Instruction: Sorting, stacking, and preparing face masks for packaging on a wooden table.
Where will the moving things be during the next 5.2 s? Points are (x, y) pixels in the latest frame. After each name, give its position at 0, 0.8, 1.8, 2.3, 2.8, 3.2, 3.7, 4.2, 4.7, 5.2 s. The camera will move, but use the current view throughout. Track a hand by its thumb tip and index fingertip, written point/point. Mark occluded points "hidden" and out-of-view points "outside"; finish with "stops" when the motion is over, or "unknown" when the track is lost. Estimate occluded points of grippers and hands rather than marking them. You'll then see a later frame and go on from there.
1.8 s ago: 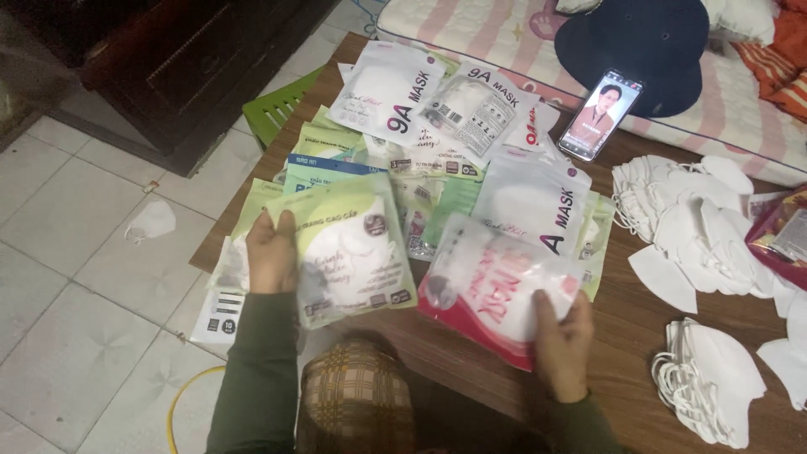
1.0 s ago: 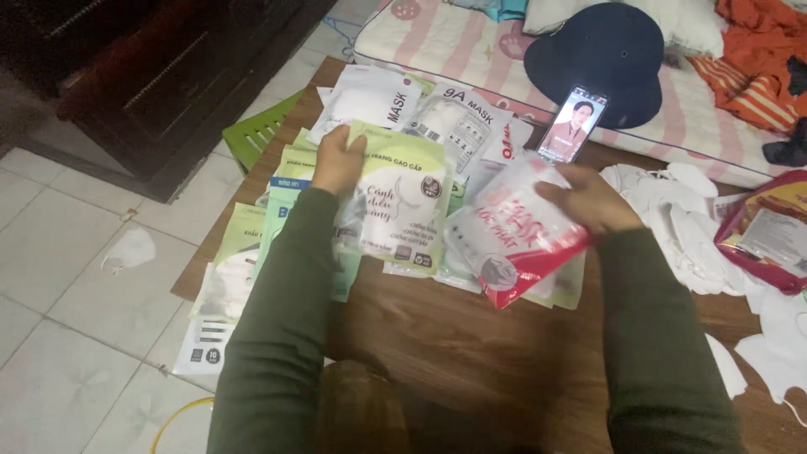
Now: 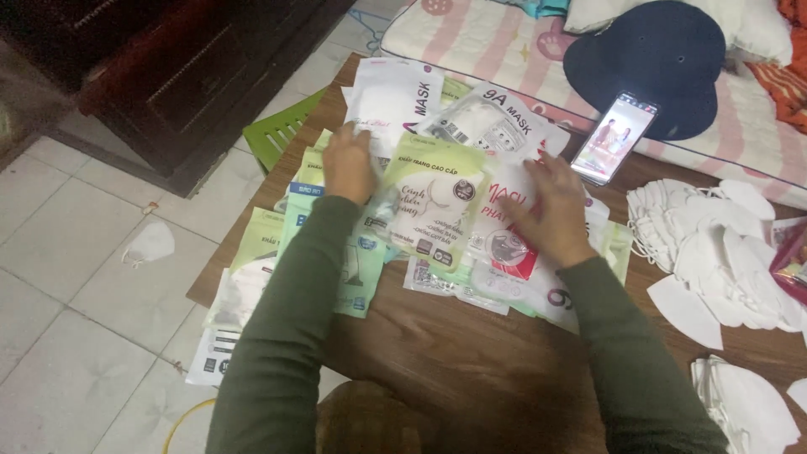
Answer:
red and white mask packet: (511, 230) (526, 221) stops
bunch of green and white 9A mask packets: (240, 296) (256, 315) (267, 221) (397, 173) (493, 226) stops
bunch of folded white masks: hidden hidden hidden hidden hidden hidden hidden hidden (732, 422) (636, 451)
left hand: (365, 162)/(368, 134) (229, 304)/(209, 306) (202, 234)/(196, 226) (365, 154)/(338, 154) (584, 280)/(580, 271) (620, 404)/(621, 391) (621, 438)/(613, 424) (605, 431)/(596, 412) (627, 423)/(629, 387) (644, 411)/(648, 407)
right hand: (502, 203)/(525, 163) (347, 300)/(353, 295) (370, 296)/(367, 298) (479, 394)/(469, 382) (727, 435)/(729, 412) outside (717, 410)/(759, 391) (725, 417)/(779, 397) (733, 408)/(737, 390) (660, 427)/(660, 394)

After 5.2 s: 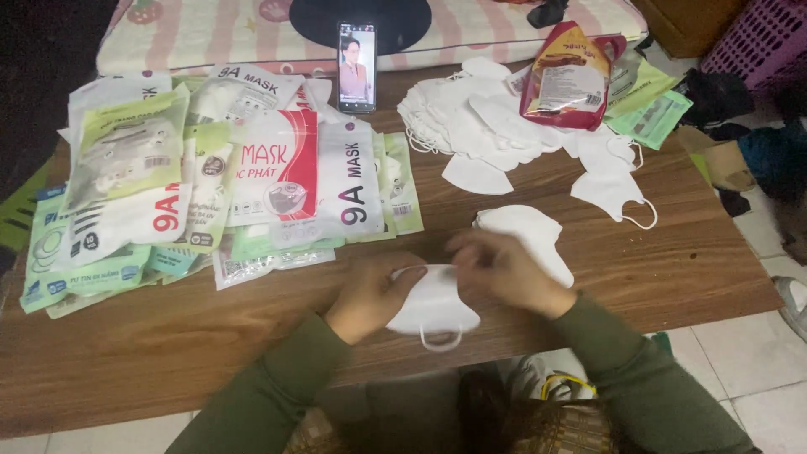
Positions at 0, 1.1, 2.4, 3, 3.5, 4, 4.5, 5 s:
bunch of folded white masks: (432, 303) (448, 287) (439, 284) (428, 293) (429, 301) (447, 297) stops
folded white face mask: (527, 230) (449, 257) hidden hidden hidden hidden hidden hidden
folded white face mask: hidden (508, 228) (508, 228) (508, 228) (505, 237) (422, 255) hidden hidden
left hand: (421, 266)/(429, 262) (437, 274)/(441, 273) (421, 270)/(418, 254) (420, 269)/(429, 260) (424, 276)/(426, 271) (434, 277)/(436, 272) (425, 263)/(428, 258) (426, 267)/(434, 262)
right hand: (456, 274)/(448, 248) (451, 263)/(448, 250) (460, 255)/(459, 247) (522, 215)/(530, 199) (532, 230)/(544, 207) (445, 269)/(444, 256) (457, 267)/(452, 256) (454, 278)/(446, 267)

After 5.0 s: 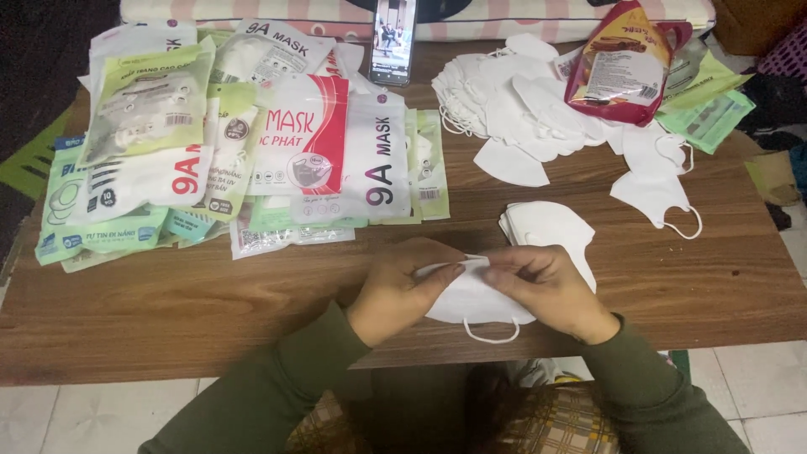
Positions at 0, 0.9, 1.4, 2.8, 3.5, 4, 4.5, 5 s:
folded white face mask: (552, 227) (550, 242) (508, 251) hidden hidden hidden hidden hidden
folded white face mask: hidden hidden hidden (551, 236) (551, 236) (542, 243) (489, 273) hidden
left hand: (458, 263)/(467, 258) (455, 273)/(458, 266) (464, 276)/(469, 267) (460, 268)/(467, 259) (449, 260)/(456, 251) (457, 271)/(462, 265) (467, 277)/(477, 270) (470, 271)/(478, 266)
right hand: (484, 277)/(476, 264) (555, 235)/(584, 212) (513, 240)/(521, 225) (477, 280)/(470, 267) (558, 233)/(583, 216) (565, 229)/(575, 219) (494, 281)/(488, 261) (498, 285)/(492, 266)

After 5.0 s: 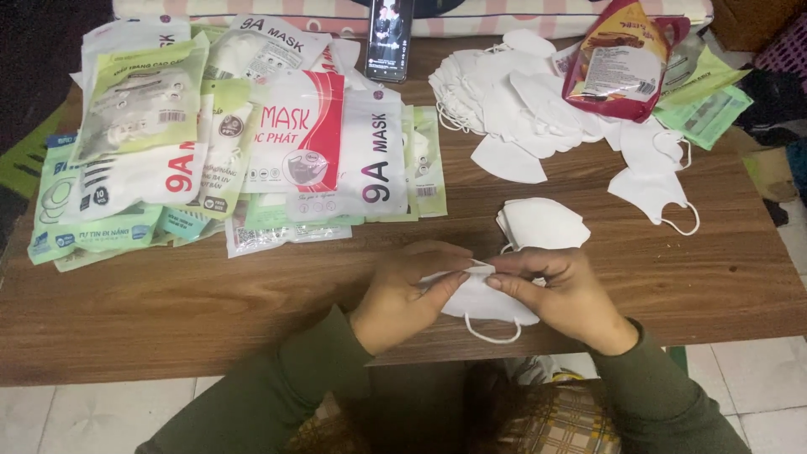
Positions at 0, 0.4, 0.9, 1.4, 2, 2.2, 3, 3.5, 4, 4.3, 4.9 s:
bunch of folded white masks: (483, 296) (481, 295) (469, 305) (457, 288) (458, 289) (460, 290) (461, 292) (477, 296) (480, 291) (482, 287) (474, 296)
folded white face mask: (546, 223) (546, 223) (546, 223) (546, 223) (546, 223) (546, 223) (530, 255) (465, 281) (472, 271) hidden hidden
left hand: (468, 269)/(475, 263) (466, 276)/(474, 270) (457, 268)/(461, 260) (444, 257)/(450, 244) (448, 263)/(454, 252) (447, 264)/(454, 255) (448, 269)/(456, 259) (460, 278)/(466, 274) (462, 270)/(470, 263) (459, 269)/(469, 258) (461, 267)/(465, 251)
right hand: (495, 282)/(490, 263) (483, 294)/(481, 265) (467, 283)/(467, 262) (558, 233)/(588, 209) (567, 238)/(584, 221) (577, 241)/(591, 238) (580, 230)/(584, 219) (500, 258)/(496, 233) (489, 274)/(484, 241) (494, 269)/(487, 258) (478, 281)/(473, 262)

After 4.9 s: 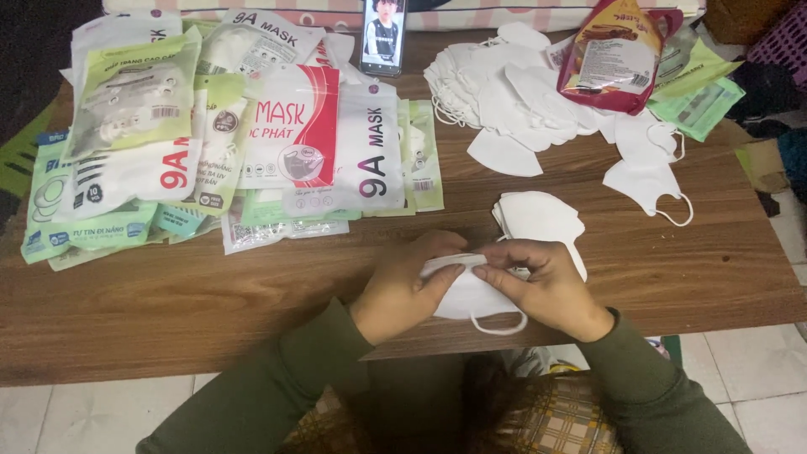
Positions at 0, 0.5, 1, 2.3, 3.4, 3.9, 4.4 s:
folded white face mask: (542, 221) (542, 221) (536, 235) (460, 255) hidden hidden hidden
folded white face mask: hidden hidden hidden (531, 221) (531, 221) (531, 221) (531, 238)
left hand: (458, 259)/(463, 244) (450, 262)/(454, 249) (455, 263)/(456, 251) (462, 267)/(465, 260) stops
right hand: (476, 273)/(471, 255) (561, 211)/(565, 201) (553, 230)/(578, 205) (490, 267)/(477, 242) (484, 276)/(478, 263) (553, 229)/(579, 207) (571, 230)/(586, 213)

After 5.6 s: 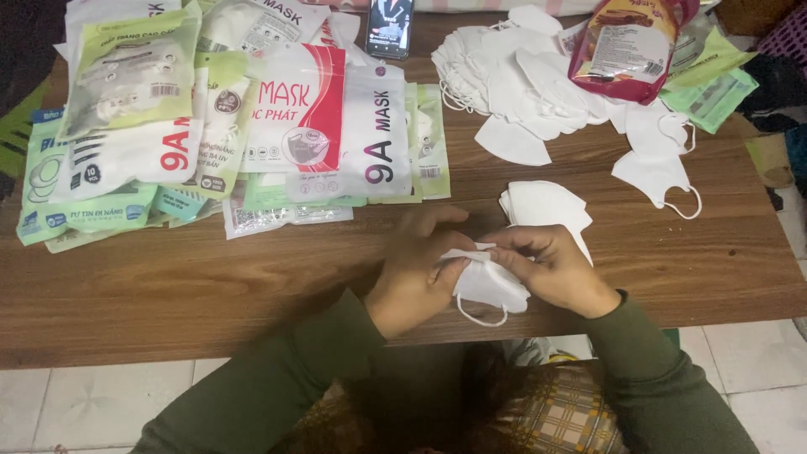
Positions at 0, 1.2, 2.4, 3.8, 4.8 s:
bunch of folded white masks: (487, 281) (478, 279) (478, 277) (481, 280) (458, 288)
folded white face mask: (550, 208) (550, 208) (542, 224) hidden hidden
left hand: (463, 255)/(469, 249) (456, 255)/(470, 245) (458, 257)/(471, 246) (467, 252)/(467, 235) (456, 252)/(455, 226)
right hand: (488, 252)/(479, 243) (552, 218)/(578, 189) (576, 223)/(576, 220) (573, 207)/(575, 196) (523, 231)/(538, 189)

